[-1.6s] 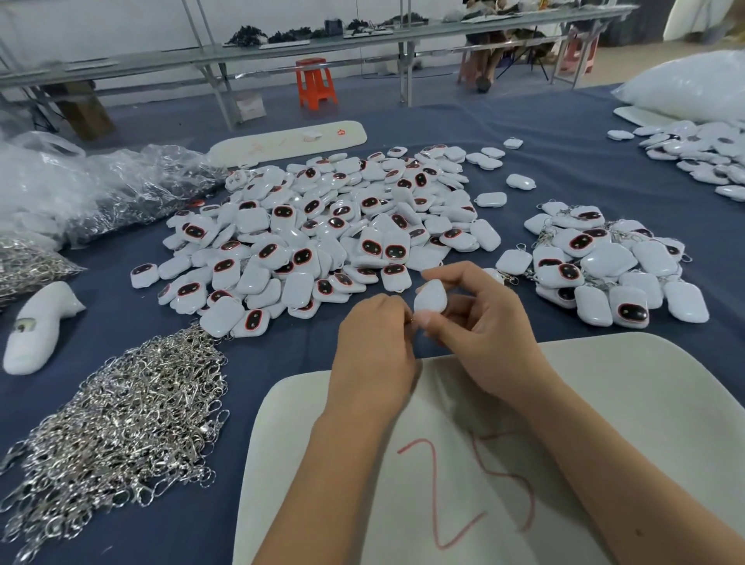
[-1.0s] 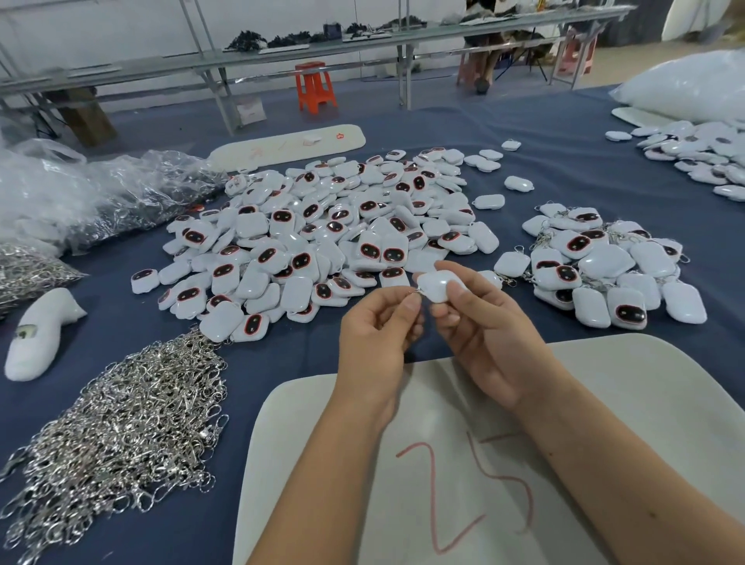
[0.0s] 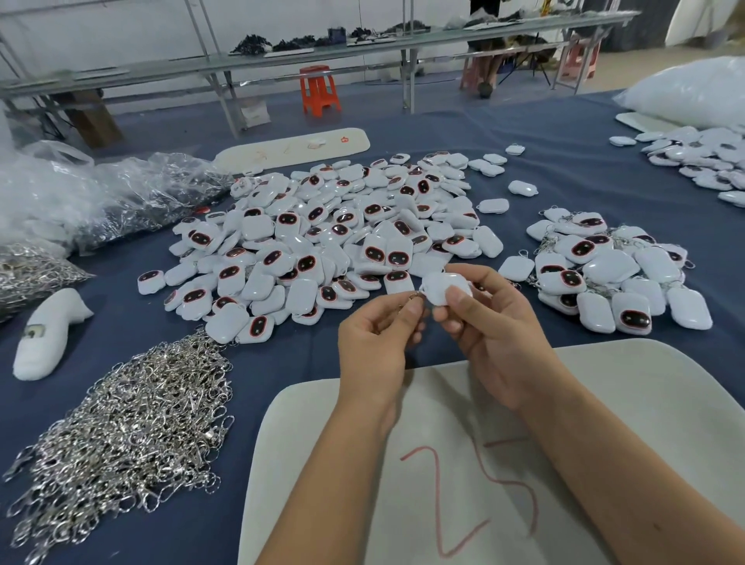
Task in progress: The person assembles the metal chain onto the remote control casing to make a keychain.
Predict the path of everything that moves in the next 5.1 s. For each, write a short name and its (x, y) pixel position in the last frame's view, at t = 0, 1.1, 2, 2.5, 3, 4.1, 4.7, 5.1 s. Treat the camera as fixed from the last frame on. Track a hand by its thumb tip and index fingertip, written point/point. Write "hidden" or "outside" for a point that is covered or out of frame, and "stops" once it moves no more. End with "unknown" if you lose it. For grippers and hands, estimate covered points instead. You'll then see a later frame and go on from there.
white remote casing: (446, 288) (451, 297) (512, 270) (560, 256) stops
white remote casing: hidden hidden hidden hidden hidden (414, 257) (302, 334) hidden
left hand: (416, 305)/(426, 298) (407, 305)/(418, 293) (421, 303)/(430, 298) (438, 306)/(447, 293) (407, 306)/(415, 293) (389, 291)/(398, 292) (242, 353)/(256, 348) (179, 348)/(196, 344)
right hand: (451, 293)/(443, 271) (446, 314)/(464, 301) (519, 266)/(528, 256) (494, 294)/(485, 271) (459, 308)/(471, 278) (433, 264)/(428, 230) (284, 346)/(278, 341) (219, 436)/(226, 418)

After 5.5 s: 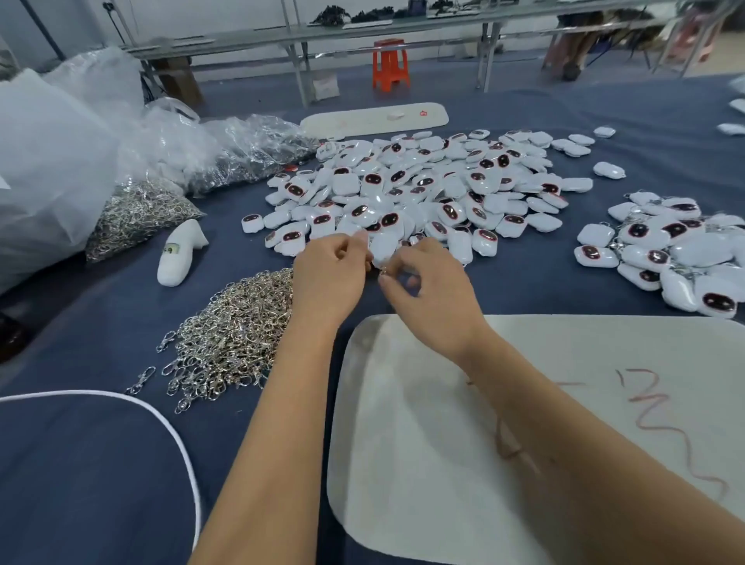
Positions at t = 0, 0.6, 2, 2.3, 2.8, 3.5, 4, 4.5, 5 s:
white remote casing: hidden hidden (535, 293) (535, 292) (542, 286) (536, 291) (541, 290) (541, 298) (540, 307)
metal keychain clasp: hidden (483, 278) (484, 284) (488, 283) (490, 274) (496, 274) (500, 275) stops
left hand: (360, 232)/(370, 263) (477, 280)/(480, 274) (472, 278)/(480, 284) (477, 277)/(481, 282) (487, 280)/(487, 284) (494, 279)/(496, 279) (487, 276)/(497, 285) (489, 262)/(499, 271) (490, 265)/(504, 270)
right hand: (385, 279)/(389, 284) (490, 287)/(487, 278) (491, 289)/(487, 285) (488, 293)/(490, 285) (498, 281)/(495, 277) (505, 277)/(495, 274) (506, 280)/(496, 278) (508, 272)/(504, 274) (508, 267)/(502, 270)

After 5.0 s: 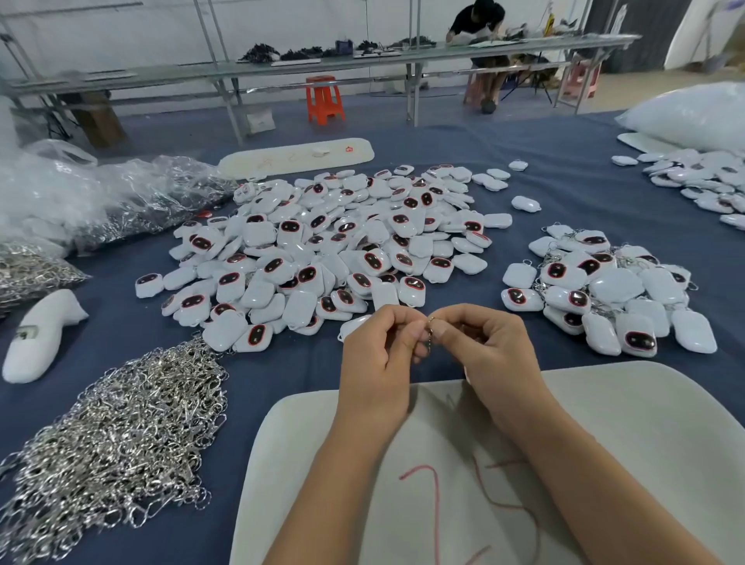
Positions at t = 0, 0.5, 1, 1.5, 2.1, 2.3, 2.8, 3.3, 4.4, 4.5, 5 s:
white remote casing: (469, 370) (472, 373) (470, 374) (471, 346) (473, 341) (472, 340) (474, 338) (469, 348) (455, 329) (459, 326) (462, 325)
metal keychain clasp: (428, 334) (429, 343) (428, 344) (421, 348) (423, 346) (421, 343) (423, 338) (427, 345) (430, 343) (428, 347) (438, 354)
left hand: (413, 324)/(427, 331) (412, 330)/(424, 334) (415, 334)/(425, 337) (408, 337)/(419, 348) (411, 331)/(423, 341) (404, 328)/(415, 339) (406, 323)/(418, 334) (400, 344)/(417, 347) (409, 341)/(421, 348) (406, 341)/(421, 349) (414, 347)/(427, 354)
right hand: (432, 325)/(425, 332) (430, 326)/(421, 337) (432, 331)/(428, 347) (430, 336)/(425, 336) (430, 337)/(426, 342) (429, 335)/(427, 340) (429, 328)/(429, 334) (474, 290)/(465, 306) (439, 319)/(449, 313) (444, 314)/(454, 311) (446, 312)/(458, 309)

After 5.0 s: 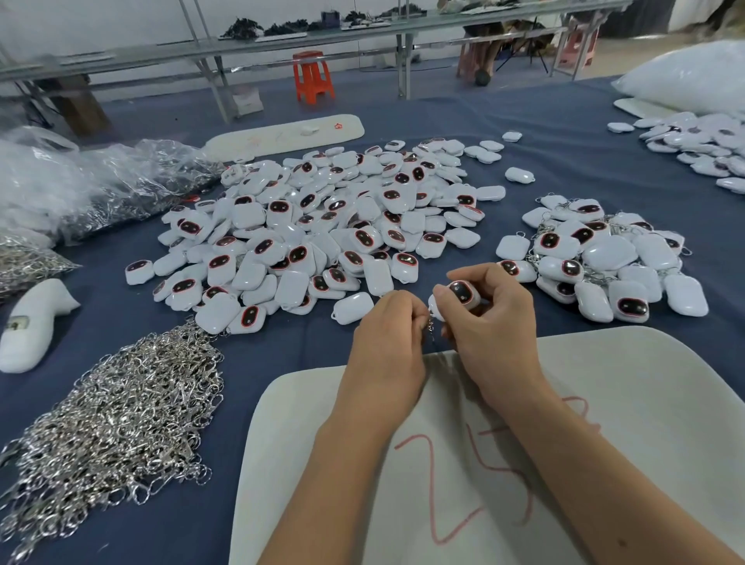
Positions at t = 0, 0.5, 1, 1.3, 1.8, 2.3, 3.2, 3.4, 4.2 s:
white remote casing: (454, 298) (446, 300) (456, 294) (454, 295) (431, 303) (443, 303) (443, 302) (444, 302) (433, 303)
metal keychain clasp: (431, 327) (426, 332) (430, 314) (427, 315) (405, 338) (417, 333) (415, 313) (417, 307) (411, 327)
left hand: (407, 321)/(419, 328) (400, 332)/(416, 330) (424, 309)/(429, 303) (420, 312)/(425, 310) (409, 321)/(408, 331) (413, 325)/(417, 324) (410, 321)/(410, 331) (408, 313)/(411, 320) (406, 321)/(401, 332)
right hand: (438, 285)/(449, 282) (426, 293)/(441, 281) (441, 279)/(453, 276) (440, 281)/(451, 278) (419, 304)/(426, 293) (422, 298)/(430, 299) (423, 297)/(446, 295) (427, 291)/(443, 300) (417, 306)/(421, 299)

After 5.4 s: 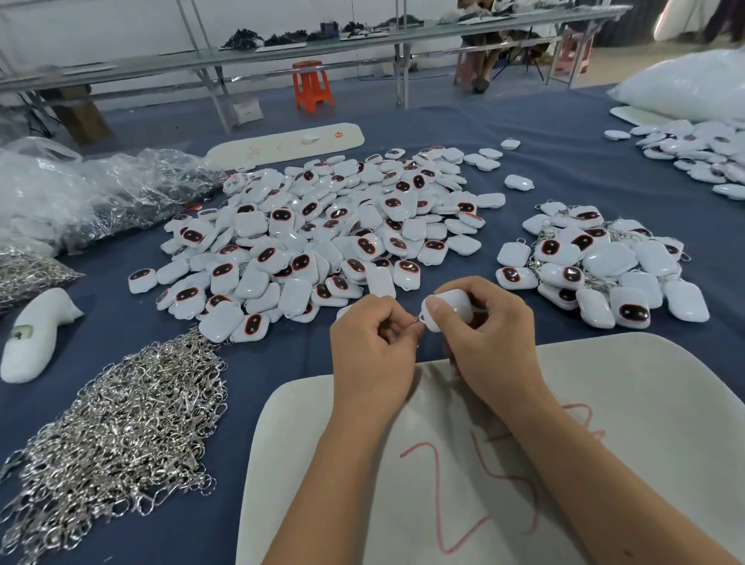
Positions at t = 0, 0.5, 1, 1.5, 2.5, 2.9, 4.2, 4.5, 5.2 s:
white remote casing: (447, 309) (451, 303) (437, 307) (444, 306) (544, 273) (583, 261) stops
white remote casing: (347, 312) (347, 312) (347, 312) (347, 312) (347, 312) hidden (355, 310) (460, 309) (466, 317)
metal keychain clasp: hidden hidden hidden hidden hidden hidden (316, 324) (419, 320) (425, 335)
left hand: (419, 330)/(414, 332) (423, 336)/(429, 335) (415, 326)/(417, 329) (415, 329)/(419, 332) (497, 262)/(497, 249) (387, 306)/(397, 291) (302, 322)/(309, 333) (401, 318)/(409, 321) (417, 325)/(419, 326)
right hand: (434, 298)/(438, 302) (436, 296)/(441, 297) (431, 299)/(422, 296) (441, 292)/(434, 297) (543, 268)/(599, 212) (430, 312)/(413, 299) (321, 312)/(326, 328) (428, 304)/(431, 320) (432, 319)/(424, 319)

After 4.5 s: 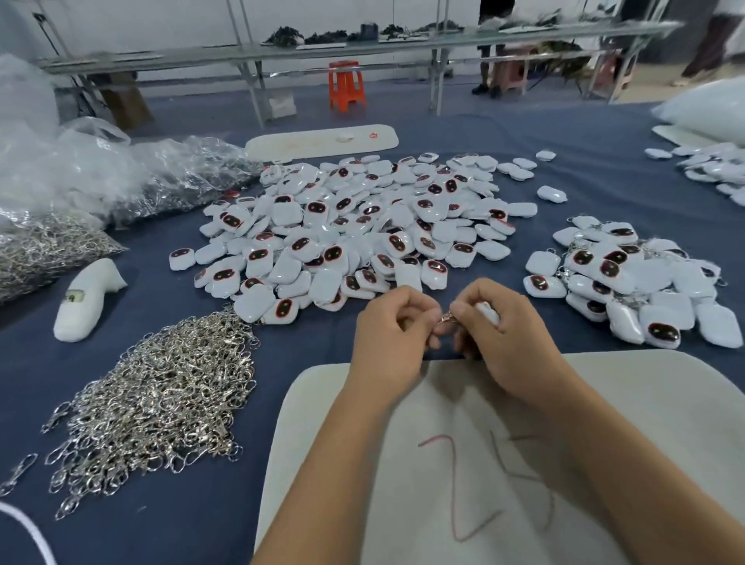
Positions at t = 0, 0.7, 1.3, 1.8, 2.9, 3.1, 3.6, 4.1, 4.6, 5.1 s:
metal keychain clasp: (446, 318) (450, 334) (444, 310) (449, 310) (455, 321) (452, 332) (449, 319) (448, 315) (454, 313) (454, 303)
left hand: (428, 315)/(436, 319) (444, 323)/(445, 324) (437, 313)/(442, 314) (446, 316)/(446, 313) (449, 322)/(454, 327) (446, 323)/(453, 328) (441, 321)/(449, 325) (435, 318)/(448, 323) (438, 309)/(453, 314) (437, 303)/(452, 312)
right hand: (456, 304)/(458, 320) (458, 319)/(451, 318) (450, 316)/(447, 314) (460, 310)/(452, 310) (462, 323)/(458, 328) (461, 325)/(464, 333) (454, 318)/(447, 321) (456, 315)/(451, 321) (463, 307)/(460, 315) (466, 303)/(461, 309)

